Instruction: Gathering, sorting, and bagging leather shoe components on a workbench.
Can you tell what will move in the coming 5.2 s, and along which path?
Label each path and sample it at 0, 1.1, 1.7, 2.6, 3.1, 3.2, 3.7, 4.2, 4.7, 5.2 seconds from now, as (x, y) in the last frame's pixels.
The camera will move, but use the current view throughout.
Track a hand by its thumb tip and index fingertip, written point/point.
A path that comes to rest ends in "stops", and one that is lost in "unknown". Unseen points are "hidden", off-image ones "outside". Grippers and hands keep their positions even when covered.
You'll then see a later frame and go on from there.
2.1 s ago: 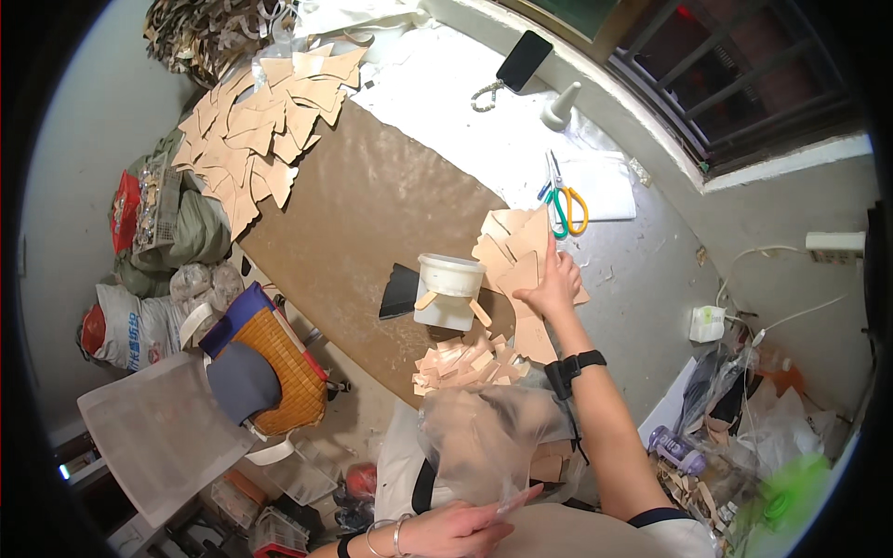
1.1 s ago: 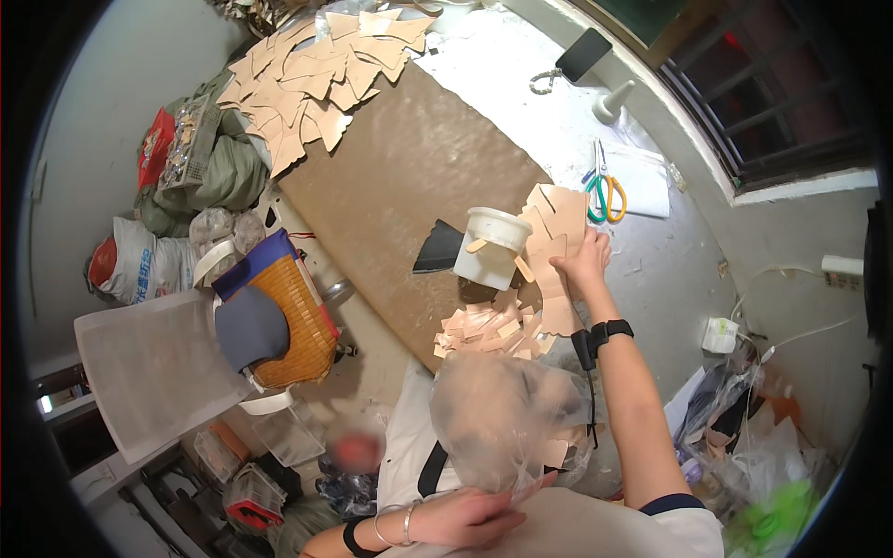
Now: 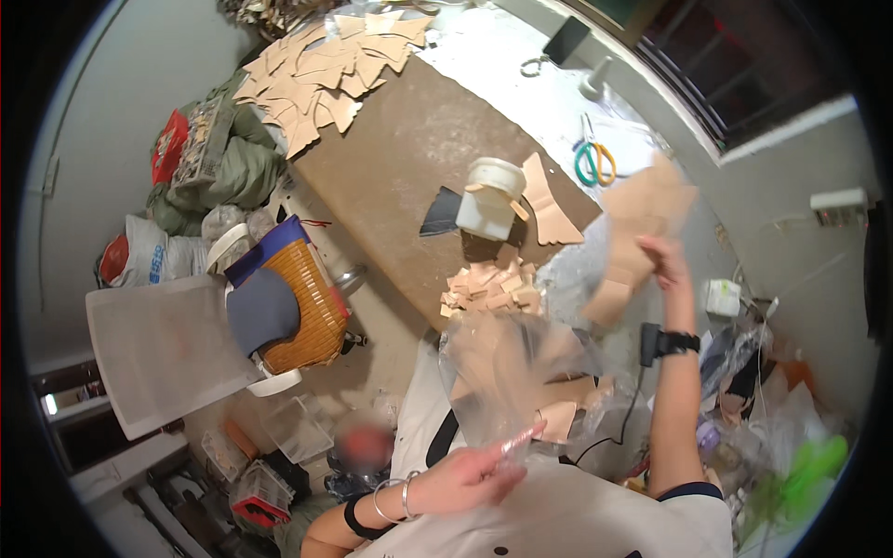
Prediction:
clear plastic bag of leather pieces: (516, 379) (506, 363) (532, 406) (540, 454) (569, 434) (604, 448) (595, 434) (553, 428) (547, 411) (555, 410)
tan leather piece: (547, 204) (558, 200) (535, 393) hidden hidden hidden hidden hidden hidden hidden
left hand: (517, 481)/(534, 428) (495, 471)/(504, 411) (498, 461)/(515, 409) (595, 503)/(601, 498) (595, 468)/(623, 457) (596, 460)/(629, 444) (597, 400)/(593, 397) (589, 448)/(596, 439) (607, 413)/(611, 406) (597, 412)/(600, 411)
right hand: (641, 245)/(641, 232) (568, 234)/(579, 220) (554, 372)/(561, 354) (589, 486)/(591, 453) (616, 449)/(603, 445) (610, 462)/(602, 455) (582, 453)/(584, 454) (564, 428)/(571, 409) (611, 419)/(613, 408) (606, 422)/(613, 426)

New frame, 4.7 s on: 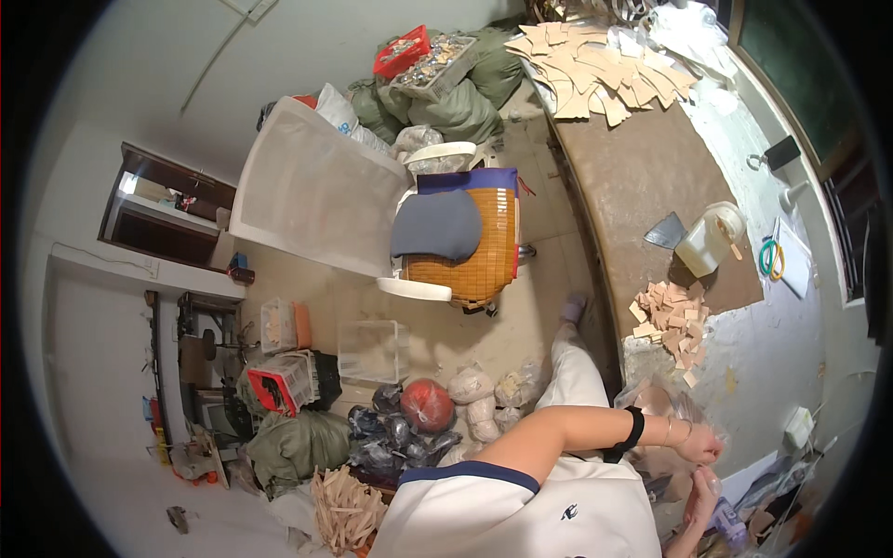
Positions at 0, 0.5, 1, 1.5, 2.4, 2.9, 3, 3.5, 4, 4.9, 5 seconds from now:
clear plastic bag of leather pieces: (667, 432) (673, 435) (669, 448) (554, 384) (318, 345) (321, 328) (321, 328) hidden hidden hidden hidden
translucent plastic bag: hidden hidden hidden hidden hidden hidden hidden (674, 20) (674, 20) (643, 0) outside
left hand: (703, 460)/(706, 457) (689, 461)/(688, 464) (662, 486)/(664, 481) (578, 442)/(580, 436) (325, 353)/(325, 351) (432, 289)/(441, 283) (444, 263)/(451, 257) (456, 170)/(458, 165) (470, 97)/(474, 98) (479, 51)/(485, 52) (507, 21)/(513, 17)
right hand: (697, 471)/(701, 464) (694, 471)/(694, 479) (686, 500)/(680, 511) (638, 416)/(645, 429) (402, 303)/(410, 312) (435, 265)/(442, 267) (459, 248)/(468, 249) (547, 151)/(556, 157) (535, 100)/(539, 107) outside outside

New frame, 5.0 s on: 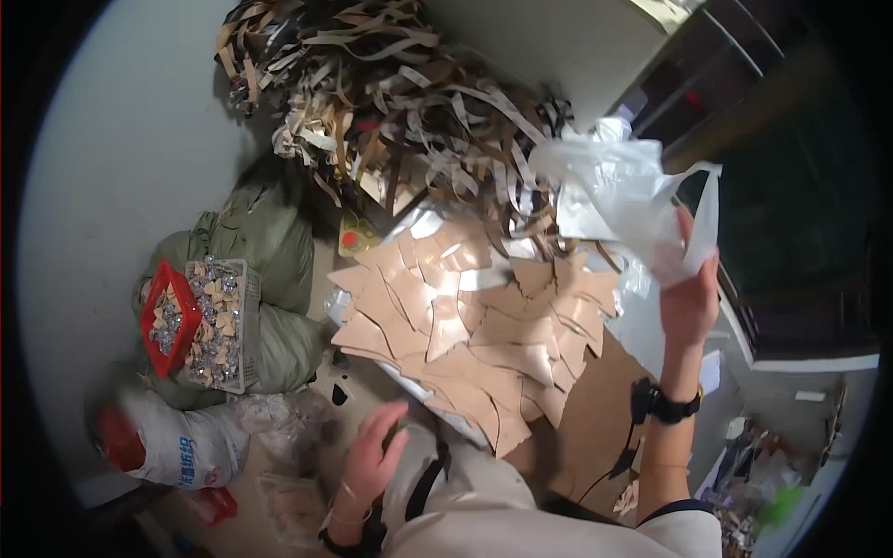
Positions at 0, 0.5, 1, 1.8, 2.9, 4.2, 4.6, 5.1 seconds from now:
translucent plastic bag: (628, 202) (513, 402) (500, 390) (492, 425) (428, 452) (378, 447) (395, 457) (456, 430)
bunch of tan leather pieces: hidden (578, 293) (578, 293) (578, 293) (572, 283) (561, 334) (557, 365) (588, 355)
left hand: (403, 436)/(401, 411) (424, 388)/(415, 362) (464, 458)/(464, 457) (414, 444)/(390, 411) (394, 501)/(382, 483) (327, 492)/(330, 495) (364, 496)/(368, 496) (419, 468)/(428, 453)
right hand: (708, 264)/(690, 229) (601, 471)/(607, 467) (568, 417)/(560, 401) (568, 403)/(560, 404) (587, 289)/(581, 275) (557, 338)/(565, 315) (544, 362)/(545, 347) (599, 365)/(605, 345)

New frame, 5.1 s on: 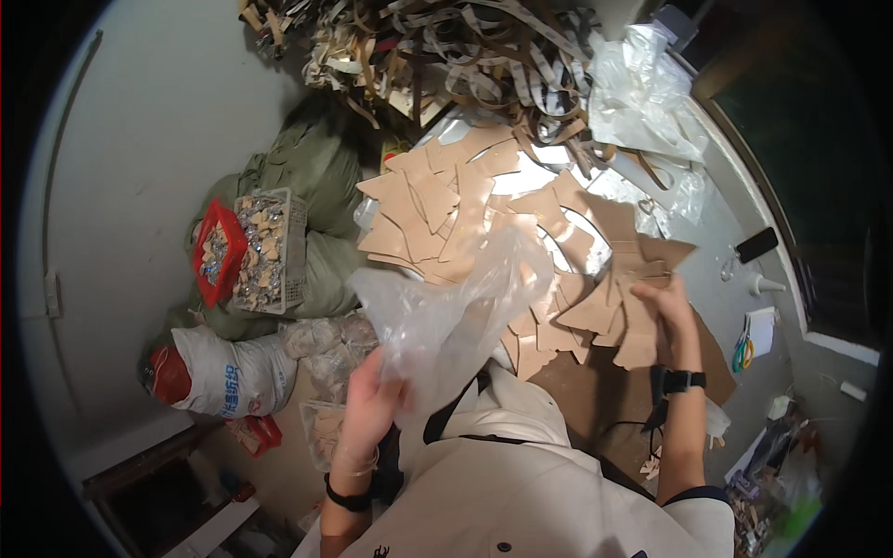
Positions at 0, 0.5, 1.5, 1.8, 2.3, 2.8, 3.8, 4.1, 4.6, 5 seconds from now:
translucent plastic bag: (446, 321) (501, 308) (634, 345) (618, 351) (618, 351) (618, 351) (618, 351) (618, 351) (624, 358) (628, 363)
bunch of tan leather pieces: (628, 279) (562, 388) (628, 358) hidden hidden hidden hidden hidden hidden hidden
stack of tan leather pieces: hidden hidden (574, 298) (559, 298) (555, 299) (571, 287) (619, 218) (639, 246) (669, 361) (652, 459)
small bunch of tan leather pieces: hidden hidden (505, 296) (492, 286) (483, 281) (475, 277) (537, 263) (550, 235) hidden hidden
left hand: (400, 360)/(417, 347) (484, 364)/(495, 370) (573, 369)/(581, 385) (494, 313)/(499, 297) (480, 311)/(482, 296) (479, 289)/(463, 291) (545, 259)/(553, 251) (540, 262)/(545, 252) (640, 387)/(646, 355) (595, 405)/(588, 397)
right hand: (638, 290)/(648, 270) (562, 359)/(550, 345) (673, 367)/(685, 351) (588, 290)/(593, 269) (562, 293)/(584, 272) (581, 302)/(587, 289) (630, 239)/(628, 207) (644, 269)/(646, 237) (653, 393)/(657, 363) (651, 482)/(655, 452)

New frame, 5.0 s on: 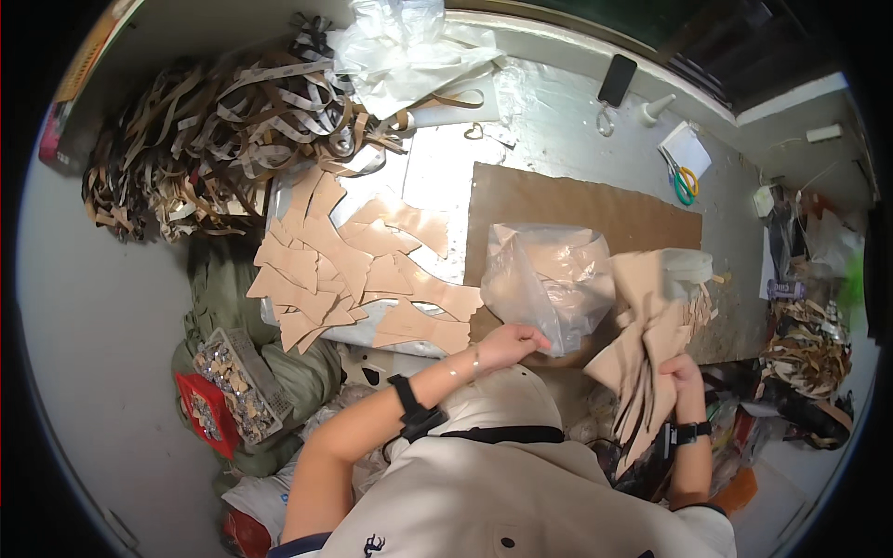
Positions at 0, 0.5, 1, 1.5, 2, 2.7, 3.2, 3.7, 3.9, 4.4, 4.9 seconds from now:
translucent plastic bag: (547, 283) (543, 296) (550, 293) (572, 289) stops
stack of tan leather pieces: (645, 349) (598, 358) (562, 291) hidden hidden hidden hidden hidden hidden hidden hidden
large stack of tan leather pieces: (416, 328) (416, 328) (416, 328) (414, 344) (319, 349) (307, 314) (299, 311) (321, 328) (297, 349) (311, 299) (398, 269)
small bunch of tan leather pieces: hidden hidden hidden (429, 280) (419, 321) (412, 214) (307, 212) (380, 204) (419, 182) (399, 283) (487, 285)
left hand: (538, 344)/(533, 338) (536, 393)/(552, 340) (530, 395)/(546, 356) (446, 332)/(448, 322) (324, 341)/(332, 333) (324, 317)/(294, 338) (327, 307)/(314, 309) (356, 334)/(336, 331) (333, 363)/(310, 351) (310, 314)/(292, 290) (378, 275)/(354, 250)
right hand: (661, 370)/(646, 339) (606, 340)/(587, 339) (579, 294)/(575, 282) (453, 292)/(456, 275) (442, 318)/(438, 308) (433, 223)/(418, 183) (322, 210)/(310, 198) (389, 217)/(388, 199) (408, 193)/(414, 182) (392, 258)/(380, 273) (475, 263)/(466, 256)

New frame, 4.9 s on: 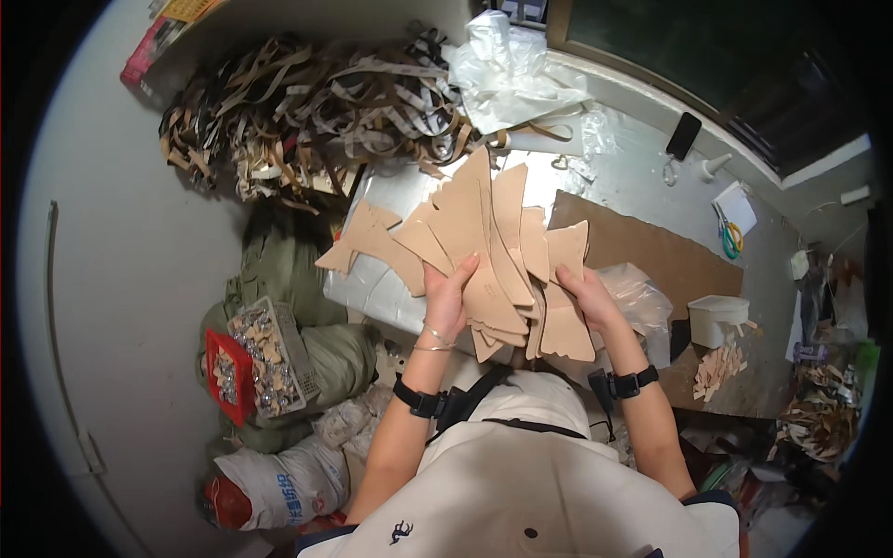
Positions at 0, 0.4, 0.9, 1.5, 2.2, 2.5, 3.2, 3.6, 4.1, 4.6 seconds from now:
translucent plastic bag: (631, 310) (631, 310) (631, 310) (606, 314) (606, 309) (598, 309) stops
large stack of tan leather pieces: (495, 258) (479, 254) (573, 307) (645, 410) (604, 331) hidden hidden hidden hidden hidden
few tan leather pieces: hidden hidden (470, 283) (470, 283) (470, 283) (470, 283) (469, 284) (468, 292) (473, 302) (475, 312)
left hand: (477, 259)/(454, 236) (453, 269)/(445, 237) (556, 307)/(537, 271) (560, 366)/(569, 362) (580, 388)/(597, 380) (425, 277)/(423, 277) (453, 271)/(431, 258) (462, 279)/(451, 256) (409, 273)/(408, 271) (384, 257)/(380, 248)
right hand: (558, 269)/(547, 266) (584, 291)/(565, 278) (597, 323)/(575, 298) (652, 415)/(646, 393) (625, 312)/(616, 317) (585, 319)/(586, 330) (512, 335)/(501, 322) (487, 315)/(484, 301) (490, 312)/(484, 303) (487, 312)/(477, 301)

